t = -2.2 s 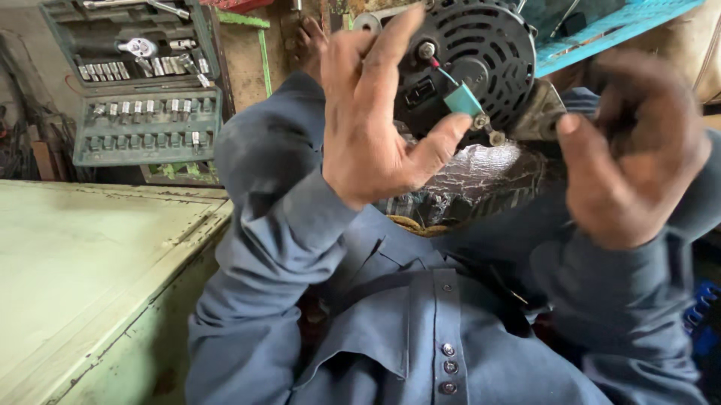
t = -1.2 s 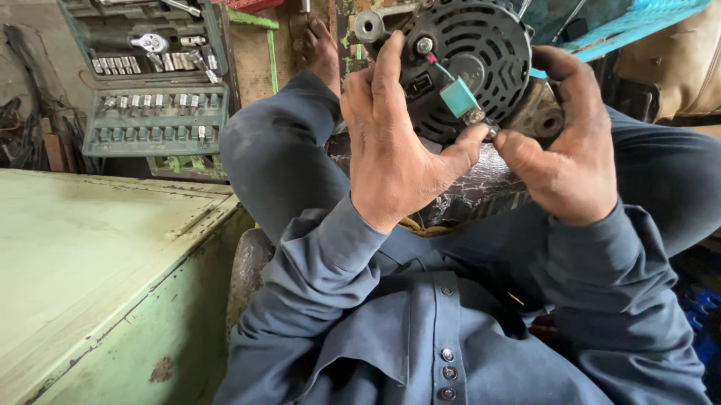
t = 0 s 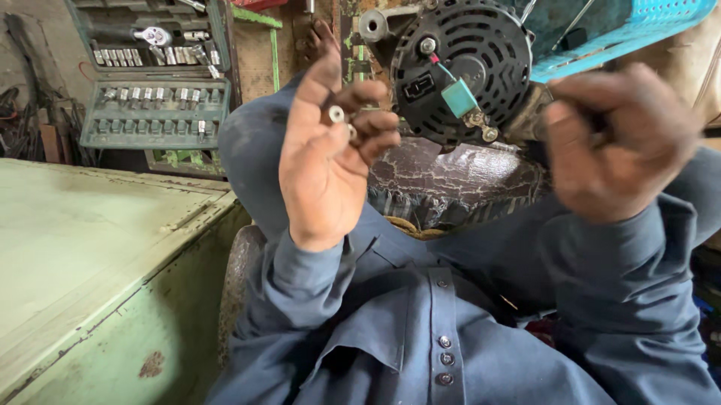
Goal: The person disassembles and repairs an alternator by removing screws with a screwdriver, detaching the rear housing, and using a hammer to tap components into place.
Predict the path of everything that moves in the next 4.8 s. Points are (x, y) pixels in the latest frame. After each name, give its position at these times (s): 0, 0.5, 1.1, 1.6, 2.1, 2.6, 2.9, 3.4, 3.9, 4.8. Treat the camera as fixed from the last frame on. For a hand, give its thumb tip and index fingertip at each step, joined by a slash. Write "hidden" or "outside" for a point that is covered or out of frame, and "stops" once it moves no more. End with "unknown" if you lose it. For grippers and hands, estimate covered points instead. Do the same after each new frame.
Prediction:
small round metal nut: (336, 114) (349, 130) (350, 142) (403, 203) (427, 176) (450, 150) (454, 143) (456, 143) (458, 142) (444, 136)
small round metal nut: (350, 133) (361, 147) (363, 160) hidden hidden hidden hidden hidden hidden hidden
left hand: (340, 130)/(336, 68) (348, 137)/(358, 102) (292, 155)/(355, 114) (385, 245)/(421, 167) (440, 165)/(433, 140) (441, 153)/(441, 149) (440, 157)/(433, 134) (451, 157)/(436, 128) (449, 153)/(442, 130) (417, 130)/(393, 94)
right hand: (556, 109)/(560, 91) (497, 127)/(501, 117) (521, 186)/(535, 168) (427, 228)/(417, 204) (485, 149)/(491, 135) (473, 146)/(479, 123) (478, 142)/(485, 120) (490, 139)/(492, 120) (479, 138)/(490, 126) (622, 83)/(630, 66)

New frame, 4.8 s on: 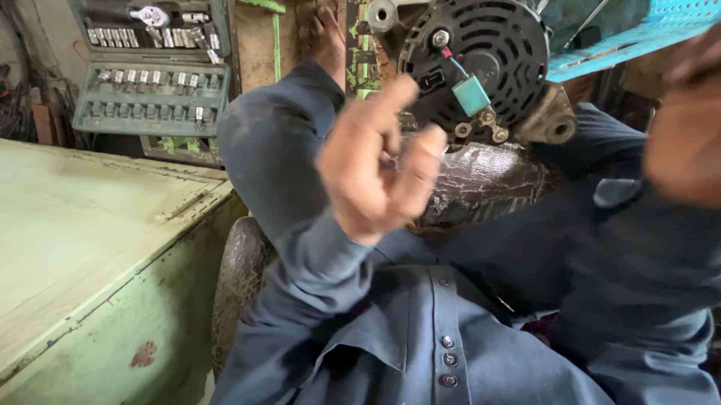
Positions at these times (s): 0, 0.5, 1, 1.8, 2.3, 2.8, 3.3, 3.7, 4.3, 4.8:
alternator with black vented cover: (477, 68) (477, 68) (462, 63) (455, 64) (457, 63) (456, 65) (456, 64) (462, 62) (468, 36) (481, 27)
right hand: (645, 84)/(655, 66) (711, 46)/(699, 39) (467, 126)/(481, 100) (461, 128)/(484, 98) (456, 123)/(487, 104) (450, 129)/(484, 104) (451, 129)/(485, 104) (462, 125)/(494, 104) (467, 109)/(498, 72) (474, 95)/(514, 62)

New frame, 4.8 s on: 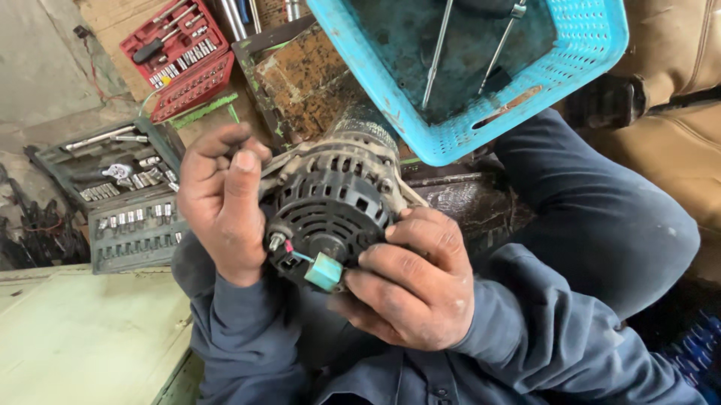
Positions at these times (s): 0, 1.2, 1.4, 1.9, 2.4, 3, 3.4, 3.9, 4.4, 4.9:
alternator with black vented cover: (332, 208) (354, 252) stops
black-grip T-handle socket driver: (519, 6) (519, 6) (519, 6) (519, 6) (519, 6) (519, 6) (519, 6) (519, 6) (519, 6) outside
left hand: (245, 154)/(238, 134) (199, 186)/(223, 182) (217, 178)/(241, 185) (259, 161)/(275, 157) (258, 166)/(277, 163) (258, 168)/(273, 165) (259, 167)/(275, 162) (264, 162)/(277, 152) (268, 160)/(277, 143) (262, 163)/(276, 148)
right hand: (339, 290)/(353, 274) (423, 94)/(425, 85) (424, 245)/(423, 231) (397, 323)/(388, 317) (408, 311)/(394, 305) (390, 318)/(383, 310) (393, 314)/(381, 311) (399, 309)/(385, 309) (395, 315)/(397, 317) (499, 33)/outside

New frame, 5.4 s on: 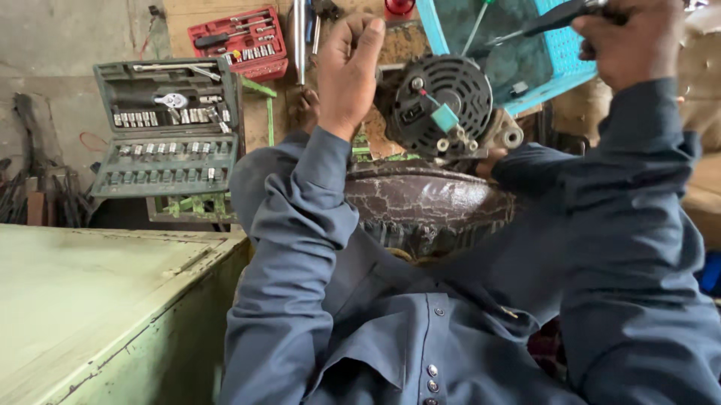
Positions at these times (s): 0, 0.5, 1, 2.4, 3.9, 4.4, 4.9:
alternator with black vented cover: (443, 107) (443, 107) (443, 107) hidden (455, 106) stops
black-grip T-handle socket driver: (558, 18) (611, 92) (570, 93) (530, 86) (520, 152) (578, 154) (552, 151)
left hand: (375, 26)/(380, 32) (488, 113)/(503, 77) (498, 130)/(517, 87) (553, 131)/(549, 71) (466, 156)/(472, 101) (471, 153)/(474, 96) (483, 157)/(473, 97)
right hand: (584, 29)/(591, 33) (644, 90)/(649, 80) (625, 127)/(633, 101) (572, 246)/(591, 159) (490, 115)/(494, 111) (549, 108)/(536, 91) (541, 146)/(513, 121)

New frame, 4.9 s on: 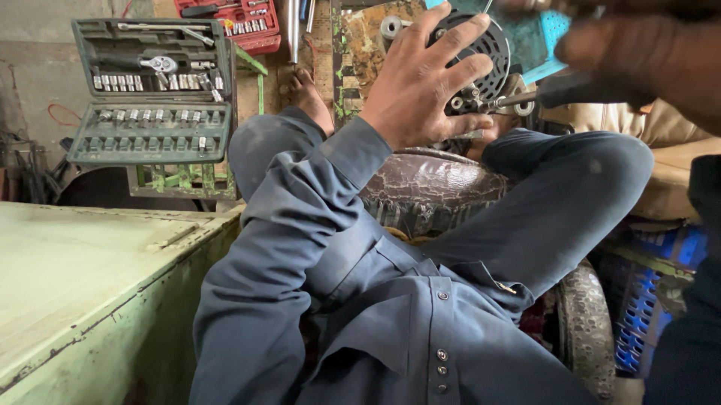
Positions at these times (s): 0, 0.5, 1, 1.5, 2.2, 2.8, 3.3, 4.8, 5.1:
black-grip T-handle socket driver: (580, 88) (553, 110) (571, 78) (596, 87) (577, 88) (543, 96) (573, 99) (580, 118) (582, 116)
right hand: (567, 86)/(535, 68) outside/(553, 24) (627, 98)/(626, 56) (545, 59)/(522, 36) (543, 24)/(523, 19) (551, 69)/(531, 46) (562, 44)/(541, 30) (609, 73)/(601, 33) (619, 89)/(618, 46)

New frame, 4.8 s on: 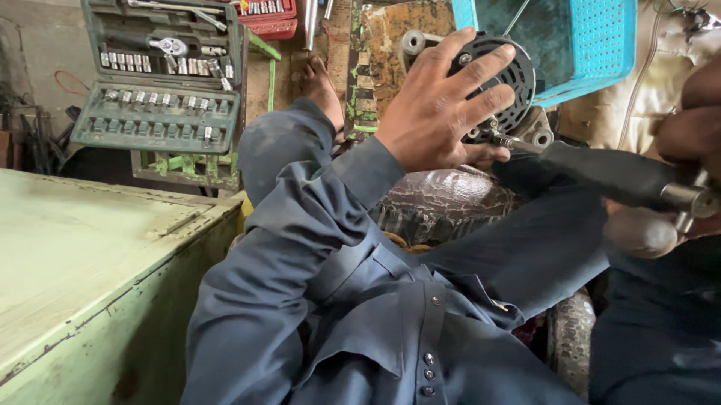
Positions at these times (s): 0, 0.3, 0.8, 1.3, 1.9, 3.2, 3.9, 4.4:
black-grip T-handle socket driver: (608, 174) (610, 171) (632, 153) (594, 147) (609, 130) (579, 165) (643, 171) (612, 185)
left hand: (504, 159)/(507, 95) (506, 160)/(509, 96) (503, 162)/(508, 102) (500, 164)/(507, 100) (503, 162)/(508, 98) (498, 172)/(505, 110) (502, 168)/(511, 104) (498, 168)/(514, 98)
right hand: (647, 132)/(647, 88) (655, 149)/(662, 104) (644, 130)/(644, 84) (637, 119)/(639, 73) (629, 131)/(642, 84) (613, 127)/(614, 61) (630, 172)/(630, 102) (614, 218)/(607, 139)

